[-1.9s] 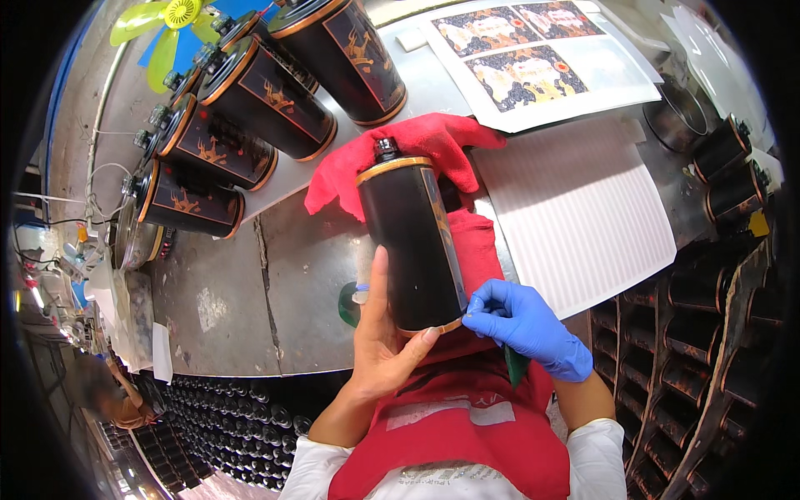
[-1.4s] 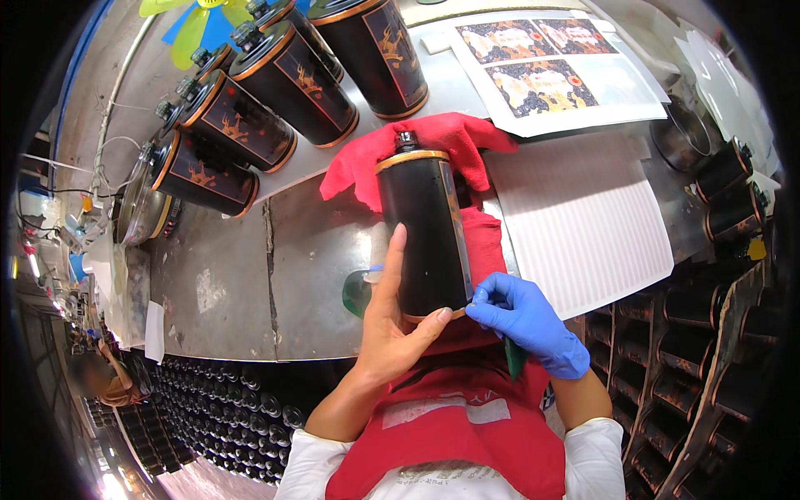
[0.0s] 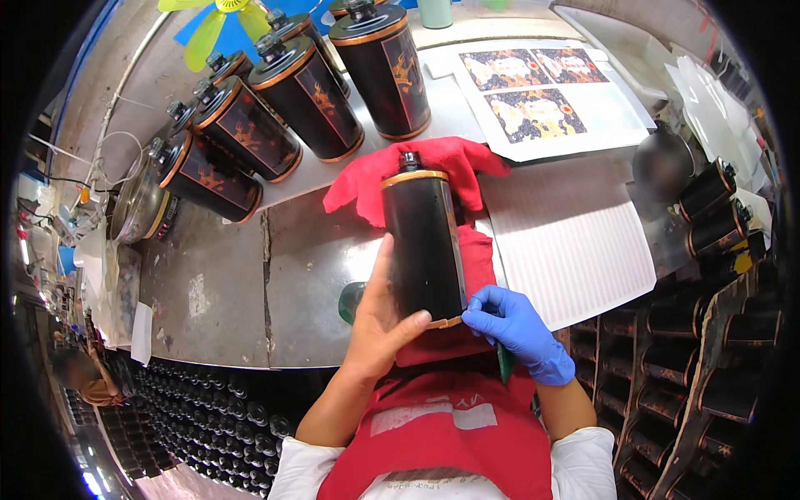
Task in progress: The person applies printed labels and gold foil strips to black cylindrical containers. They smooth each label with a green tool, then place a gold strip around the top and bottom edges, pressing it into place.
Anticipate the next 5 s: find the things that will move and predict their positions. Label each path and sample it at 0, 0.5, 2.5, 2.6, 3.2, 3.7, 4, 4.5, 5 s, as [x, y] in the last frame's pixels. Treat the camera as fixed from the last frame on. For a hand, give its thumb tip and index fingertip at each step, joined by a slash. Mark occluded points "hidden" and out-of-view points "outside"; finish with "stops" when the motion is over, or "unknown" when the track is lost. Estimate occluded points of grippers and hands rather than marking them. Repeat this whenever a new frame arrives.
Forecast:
green squeegee: [505, 362] [503, 361] [477, 344] [477, 344] [474, 340] [471, 341] [479, 336] [477, 336] [450, 338]
left hand: [436, 321]/[393, 240] [443, 319]/[392, 237] [434, 323]/[416, 254] [430, 326]/[405, 258] [428, 327]/[395, 256] [435, 326]/[409, 254] [431, 333]/[382, 264] [421, 330]/[381, 264] [419, 321]/[394, 259]
right hand: [464, 316]/[468, 317] [465, 311]/[469, 314] [473, 330]/[484, 307] [473, 330]/[484, 307] [469, 325]/[482, 303] [469, 324]/[482, 302] [478, 324]/[489, 300] [474, 321]/[487, 298] [462, 323]/[474, 298]

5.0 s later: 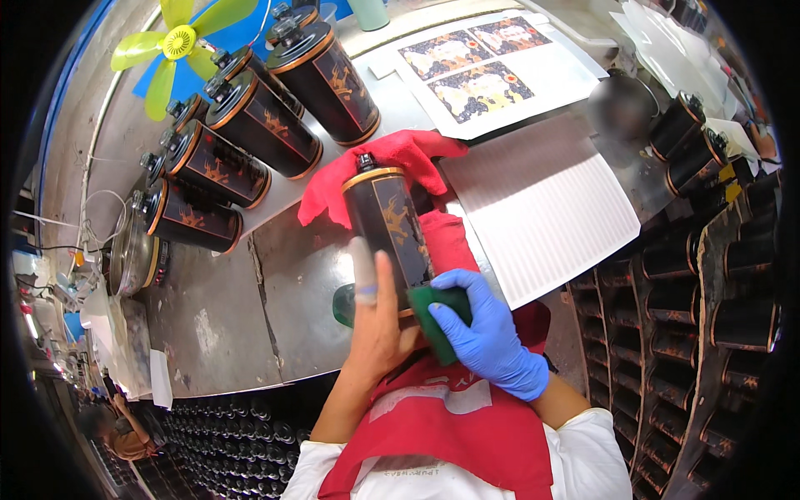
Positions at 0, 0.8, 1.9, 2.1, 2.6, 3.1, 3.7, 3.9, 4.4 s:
black bottle with gold bands: [390, 240] [411, 226] [389, 247] [399, 276] [573, 244] [671, 159] [670, 154] stops
green squeegee: [436, 320] [514, 279] [420, 187] [452, 260] [663, 269] hidden hidden hidden [567, 286]
left hand: [408, 310]/[367, 256] [459, 317]/[471, 286] [481, 464]/[581, 445] outside unknown
right hand: [444, 303]/[451, 278] [517, 255]/[506, 247] [353, 193]/[368, 186] [373, 238]/[392, 217] [645, 186]/[646, 175] [686, 123]/[692, 132] [645, 119]/[645, 113] [560, 168]/[560, 160] [510, 258]/[509, 248]

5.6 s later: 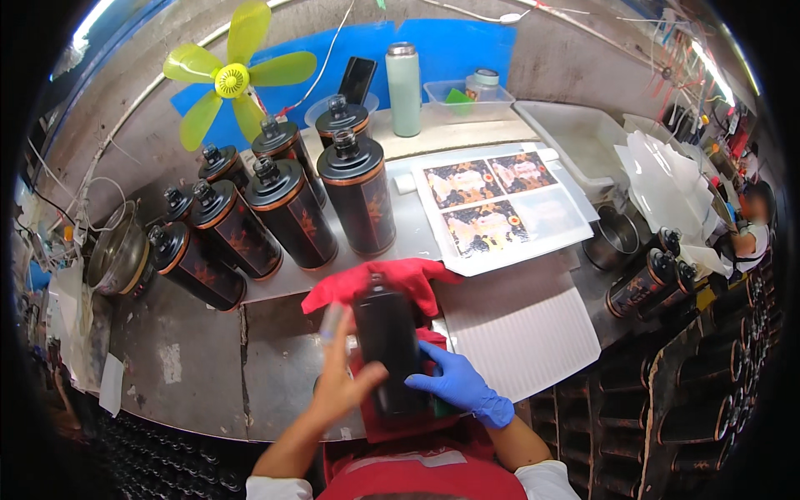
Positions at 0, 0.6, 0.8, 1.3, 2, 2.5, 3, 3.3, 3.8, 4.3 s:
green squeegee: [440, 404] [566, 263] [567, 214] [563, 200] [562, 279] [548, 367] [512, 377] [485, 363] [454, 352] [449, 344]
printed decal label: [521, 171] [521, 171] [521, 171] [533, 175] [503, 252] [473, 349] [440, 391] [397, 407] [389, 361] [392, 350]
left hand: [383, 363]/[350, 308] [403, 381]/[360, 329] [407, 376]/[368, 328] [412, 378]/[363, 327] [421, 372]/[359, 320] [420, 357]/[360, 310] [389, 368]/[345, 323] [301, 374]/[378, 356] [366, 325]/[367, 327] [353, 315]/[358, 308]
right hand: [405, 383]/[416, 342] [544, 225]/[551, 213] [550, 188]/[570, 179] [555, 176]/[564, 179] [532, 229]/[526, 213] [512, 326]/[501, 305] [479, 383]/[465, 366] [445, 381]/[433, 358] [418, 315]/[425, 314] [427, 304]/[432, 298]

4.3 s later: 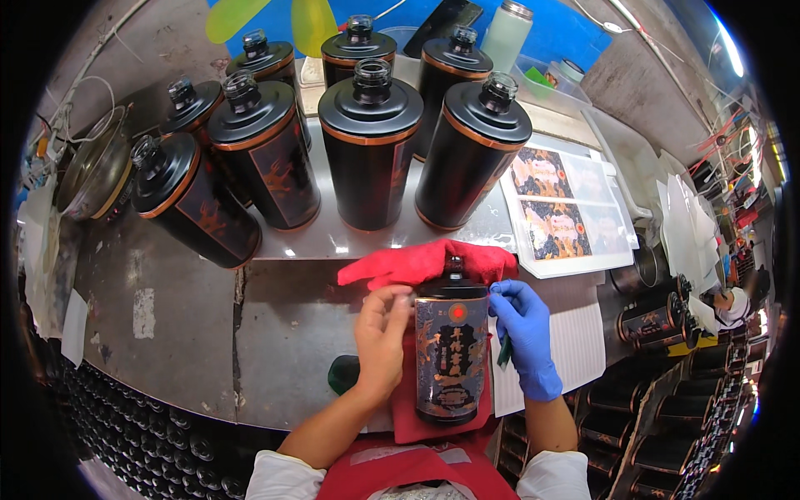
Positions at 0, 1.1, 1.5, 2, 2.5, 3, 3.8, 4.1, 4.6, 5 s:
green squeegee: [505, 350] [502, 396] [500, 415] [489, 416] [497, 402] [492, 394] [492, 407] [500, 356] [491, 350] [489, 410]
left hand: [403, 301]/[407, 290] [426, 361]/[393, 306] [427, 374]/[410, 312] [443, 367]/[422, 299] [446, 361]/[416, 294] [435, 364]/[419, 299] [434, 346]/[413, 296] [421, 300]/[438, 300] [411, 290]/[436, 301] [419, 314]/[412, 283]
right hand: [490, 301]/[492, 293] [489, 355]/[498, 301] [473, 389]/[484, 326] [470, 385]/[483, 316] [470, 372]/[498, 293] [473, 366]/[489, 287] [465, 380]/[480, 315] [476, 312]/[478, 276] [463, 304]/[475, 273] [459, 386]/[475, 322]

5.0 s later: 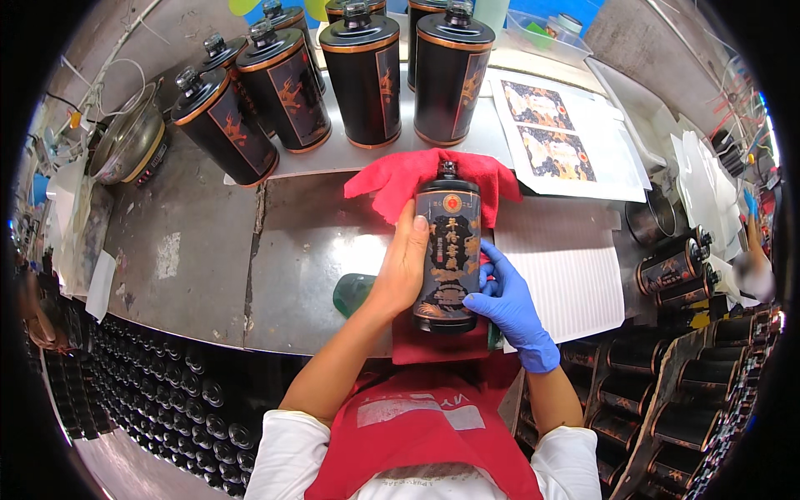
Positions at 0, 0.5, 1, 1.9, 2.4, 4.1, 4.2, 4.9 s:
green squeegee: [494, 335] [504, 341] [508, 339] [523, 302] [529, 285] [506, 256] [502, 255] [487, 262]
green squeegee: [352, 294] [352, 294] [352, 294] [352, 294] [352, 294] [382, 247] [399, 250] [418, 276]
left hand: [417, 219]/[416, 202] [422, 249]/[409, 216] [426, 273]/[413, 221] [422, 223]/[416, 208] [425, 214]/[420, 204] [381, 227]/[371, 222] [396, 228]/[384, 221] [413, 258]/[395, 246]
right hand: [461, 303]/[478, 241] [467, 313]/[475, 252] [472, 308]/[486, 243] [472, 273]/[490, 212] [543, 269]/[541, 252] [511, 243]/[517, 222] [504, 244]/[511, 220] [500, 252]/[510, 227]

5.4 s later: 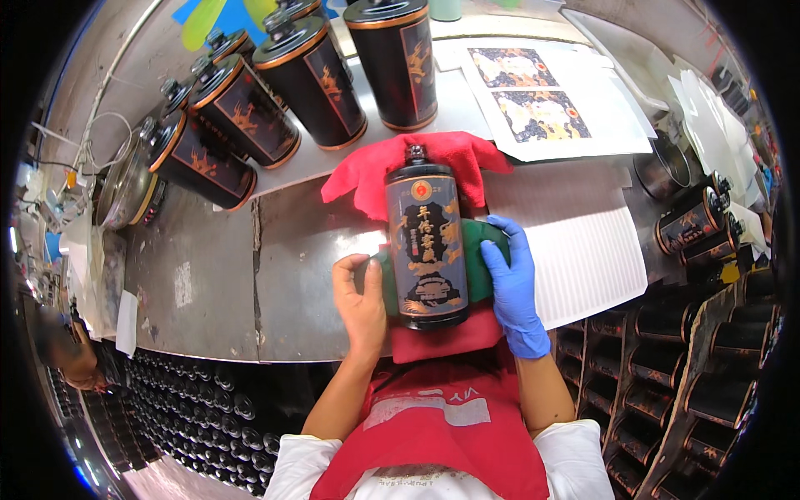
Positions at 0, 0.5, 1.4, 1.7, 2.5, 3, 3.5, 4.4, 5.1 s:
black bottle without gold bands: [426, 245] [426, 245] [410, 250] [414, 251] [431, 242] [431, 244] [431, 244] [425, 244] [423, 246]
green squeegee: [481, 256] [435, 346] [445, 229] [423, 214] [473, 192] [430, 341] [428, 371] hidden [536, 359]
green squeegee: [384, 282] [357, 299] [348, 295] [348, 295] [348, 295] [348, 295] [348, 295] hidden hidden
printed decal label: [426, 247] [426, 247] [407, 253] [410, 253] [442, 245] [442, 245] [443, 248] [426, 246] [423, 248]
left hand: [377, 264]/[368, 259] [351, 285]/[342, 274] [389, 315]/[390, 287] [409, 314]/[409, 294] [436, 338]/[406, 306] [437, 327]/[403, 300] [438, 334]/[391, 279] [432, 321]/[376, 252] [434, 322]/[377, 248]
right hand: [480, 245]/[489, 222] [456, 364]/[439, 355] [457, 242]/[455, 220] [442, 234]/[437, 218] [462, 226]/[464, 203] [453, 332]/[443, 313] [460, 361]/[448, 352] [520, 350]/[527, 330] [522, 325]/[525, 319]

